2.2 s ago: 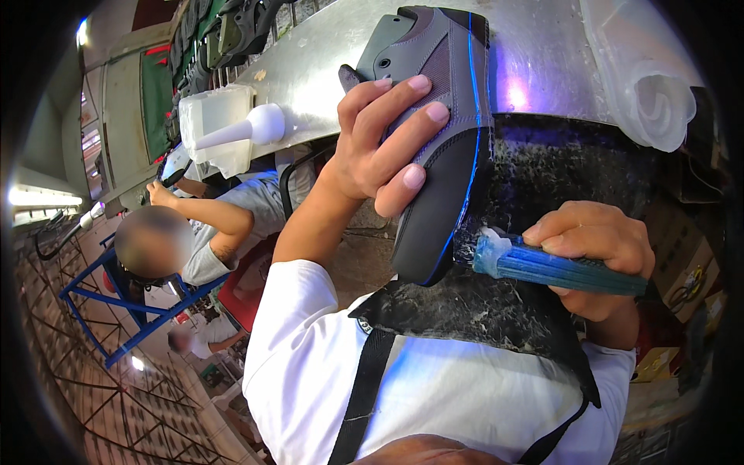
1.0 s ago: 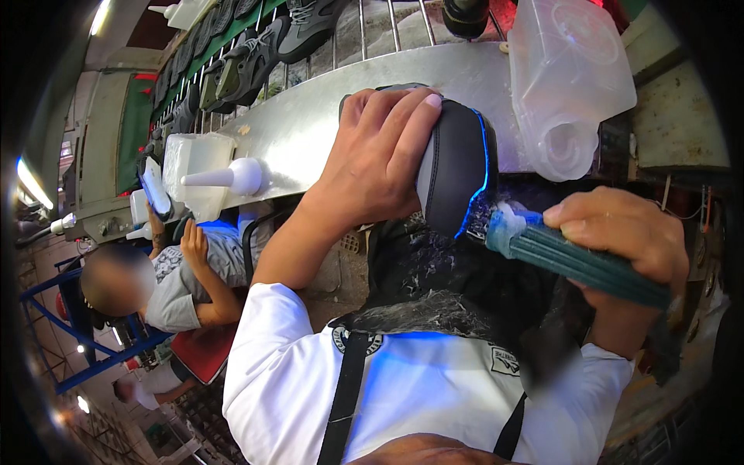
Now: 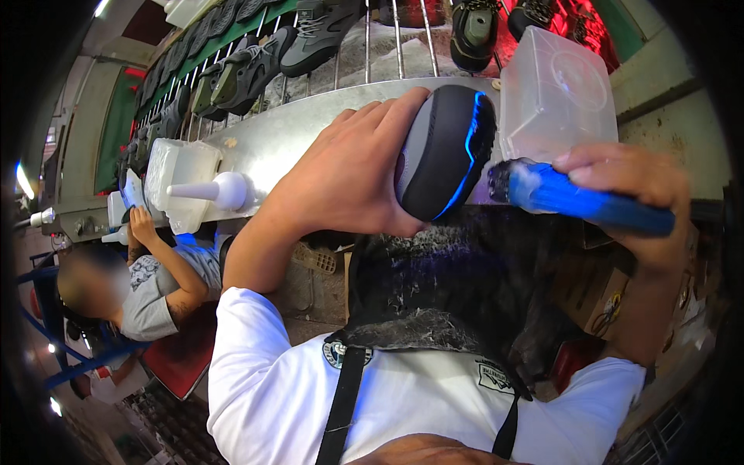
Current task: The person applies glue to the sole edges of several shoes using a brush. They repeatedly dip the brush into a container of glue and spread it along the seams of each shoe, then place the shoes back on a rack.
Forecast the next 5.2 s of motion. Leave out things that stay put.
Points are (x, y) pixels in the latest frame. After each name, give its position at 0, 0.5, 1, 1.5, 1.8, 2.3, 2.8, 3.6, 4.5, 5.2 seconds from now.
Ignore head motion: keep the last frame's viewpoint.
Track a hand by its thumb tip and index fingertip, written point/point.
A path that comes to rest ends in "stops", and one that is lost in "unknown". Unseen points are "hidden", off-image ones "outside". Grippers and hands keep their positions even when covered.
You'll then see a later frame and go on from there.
teal-blue glue brush: (579, 199) (512, 209) (538, 119) (516, 151) (507, 158) (483, 175) (476, 181) (560, 187) (579, 211) (533, 225)
gray and black shoe: (444, 153) (415, 126) (417, 126) (408, 139) (398, 147) (389, 150) (389, 152) (372, 134) (364, 155) (411, 194)
left hand: (422, 208)/(441, 95) (396, 211)/(417, 96) (383, 189)/(413, 93) (399, 172)/(406, 40) (395, 162)/(408, 37) (401, 147)/(400, 41) (409, 163)/(401, 49) (377, 183)/(354, 92) (346, 182)/(325, 102) (379, 196)/(398, 113)
right hand: (596, 229)/(584, 176) (528, 219)/(513, 180) (558, 145)/(530, 82) (538, 167)/(510, 125) (521, 177)/(501, 146) (488, 185)/(475, 160) (480, 194)/(474, 164) (589, 196)/(568, 164) (594, 205)/(585, 202) (550, 248)/(539, 202)

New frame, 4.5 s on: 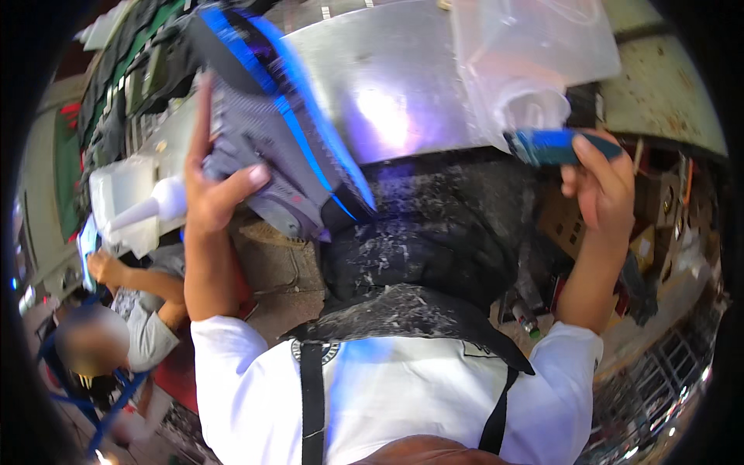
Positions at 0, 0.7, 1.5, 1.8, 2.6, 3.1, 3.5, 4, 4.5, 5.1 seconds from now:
teal-blue glue brush: (564, 146) (511, 191) (494, 213) (489, 227) (502, 207) (505, 186) (526, 202) (569, 216) (629, 158) (639, 108)
gray and black shoe: (279, 128) (337, 167) (336, 177) (336, 174) (336, 173) (334, 167) (336, 166) (339, 153) (346, 133) (327, 139)
left hand: (262, 170)/(223, 81) (291, 186)/(306, 67) (297, 190)/(307, 59) (294, 174)/(305, 57) (292, 156)/(306, 53) (284, 146)/(301, 55) (284, 131)/(302, 54) (272, 106)/(299, 60) (261, 105)/(315, 77) (292, 170)/(362, 177)
right hand: (582, 140)/(570, 135) (539, 222)/(516, 157) (508, 248)/(496, 191) (505, 258)/(493, 204) (518, 239)/(498, 183) (525, 204)/(497, 165) (545, 232)/(511, 185) (578, 220)/(556, 185) (614, 192)/(611, 138) (633, 163)/(639, 104)

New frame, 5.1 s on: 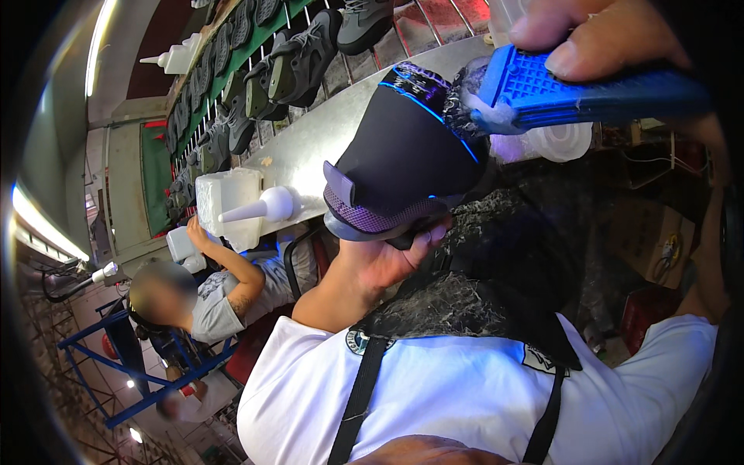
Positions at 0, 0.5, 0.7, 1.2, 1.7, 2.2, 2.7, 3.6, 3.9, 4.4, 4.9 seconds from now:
teal-blue glue brush: (575, 95) (559, 100) (550, 110) (568, 120) (525, 124) (643, 118) (643, 146) (628, 141) (611, 153) (606, 159) (588, 127)
gray and black shoe: (407, 157) (423, 170) (421, 175) (421, 189) (409, 195) (319, 112) outside outside stops
gray and black shoe: (263, 87) (263, 87) (263, 87) (263, 87) (263, 87) (263, 87) (263, 87) (263, 87) (263, 87) (243, 99) (283, 144)
left hand: (383, 180)/(435, 186) (412, 187)/(467, 197) (420, 191)/(475, 201) (430, 195)/(476, 209) (401, 137)/(432, 121) (299, 58)/(302, 38) outside (386, 43)/(386, 1) (290, 22)/(267, 17) (278, 52)/(232, 48) (329, 138)/(259, 89)
right hand: (590, 136)/(566, 93) (578, 118)/(556, 83) (570, 130)/(550, 104) (584, 118)/(565, 96) (534, 160)/(525, 118) (684, 164)/(656, 131) (671, 200)/(651, 178) (632, 164)/(655, 170) (605, 166)/(632, 169) (610, 187)/(631, 170) (592, 121)/(591, 109)

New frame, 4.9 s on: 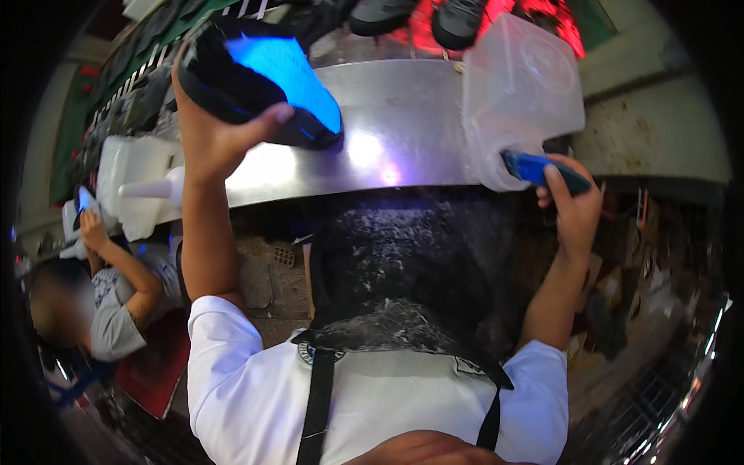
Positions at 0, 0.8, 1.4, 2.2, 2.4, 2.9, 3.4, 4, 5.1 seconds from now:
teal-blue glue brush: (544, 172) (535, 174) (449, 204) (438, 225) (442, 229) (441, 173) (446, 150) (445, 147) (448, 229)
gray and black shoe: (262, 87) (281, 111) (345, 195) stops
left hand: (287, 111)/(229, 28) (292, 158)/(275, 109) (329, 218)/(329, 195) (340, 224)/(338, 221) (338, 228)/(339, 224) (345, 225)/(345, 230) (347, 225)/(350, 232) (345, 223)/(345, 228) (346, 223)/(358, 222)
right hand: (551, 168)/(550, 158) (534, 176)/(532, 165) (486, 197)/(458, 189) (431, 234)/(434, 207) (436, 243)/(439, 217) (437, 184)/(438, 167) (438, 157)/(443, 137) (438, 154)/(441, 138) (449, 240)/(447, 221)

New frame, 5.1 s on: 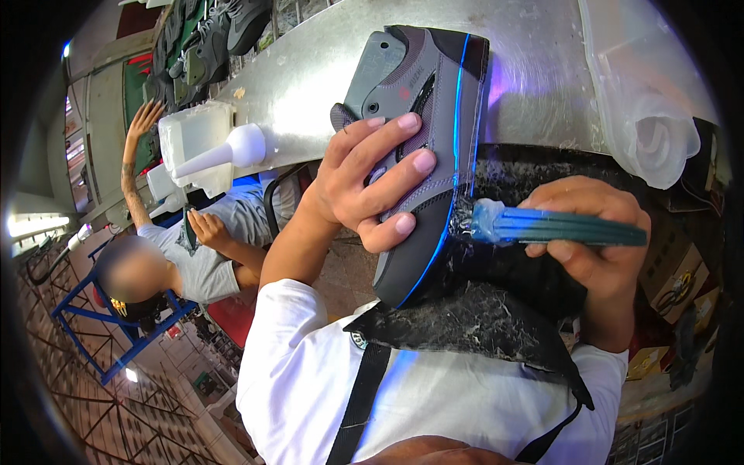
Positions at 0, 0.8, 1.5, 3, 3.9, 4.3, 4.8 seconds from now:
teal-blue glue brush: (549, 227) (604, 238) (585, 345) hidden hidden (687, 152) (618, 116)
gray and black shoe: (424, 151) (444, 177) (463, 186) (581, 56) (459, 9) (449, 17) (430, 43)
left hand: (416, 193)/(418, 207) (435, 160)/(438, 155) (450, 150)/(466, 132) (489, 76)/outside (416, 116)/outside (420, 113)/outside (415, 79)/outside
right hand: (547, 243)/(549, 214) (607, 267)/(602, 224) (575, 377)/(600, 322) unknown

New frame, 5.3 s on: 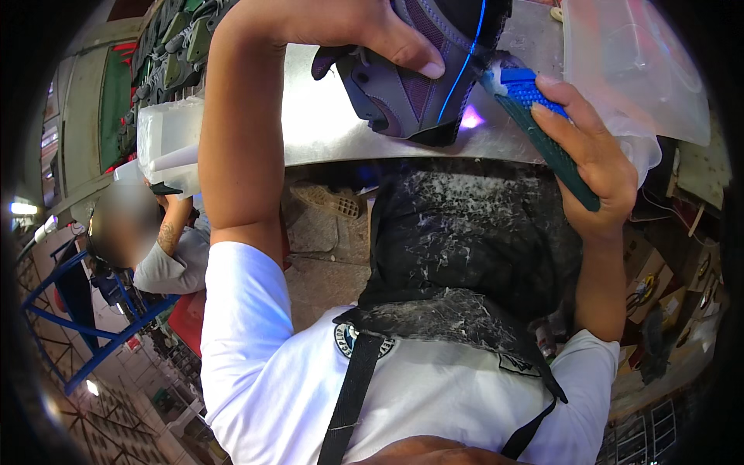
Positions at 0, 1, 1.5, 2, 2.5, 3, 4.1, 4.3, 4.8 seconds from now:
teal-blue glue brush: (541, 126) (658, 191) (646, 181) (642, 200) (587, 206) (614, 227) (585, 284) (585, 285) (608, 290)
gray and black shoe: (424, 67) (335, 61) (288, 129) (408, 107) (453, 163) (444, 168) (449, 169) (435, 168) (431, 170)
left hand: (427, 71)/outside (361, 147)/(389, 57) (317, 177)/(327, 139) (372, 123)/(347, 0) (406, 157)/(430, 27) (392, 182)/(429, 30) (409, 150)/(423, 15) (415, 145)/(416, 20) (396, 112)/(413, 31)
right hand: (545, 141)/(538, 106) (681, 226)/(669, 170) (642, 185)/(646, 170) (658, 205)/(651, 192) (591, 242)/(596, 178) (613, 255)/(626, 190) (580, 320)/(588, 264) (581, 324)/(587, 263) (608, 319)/(609, 263)

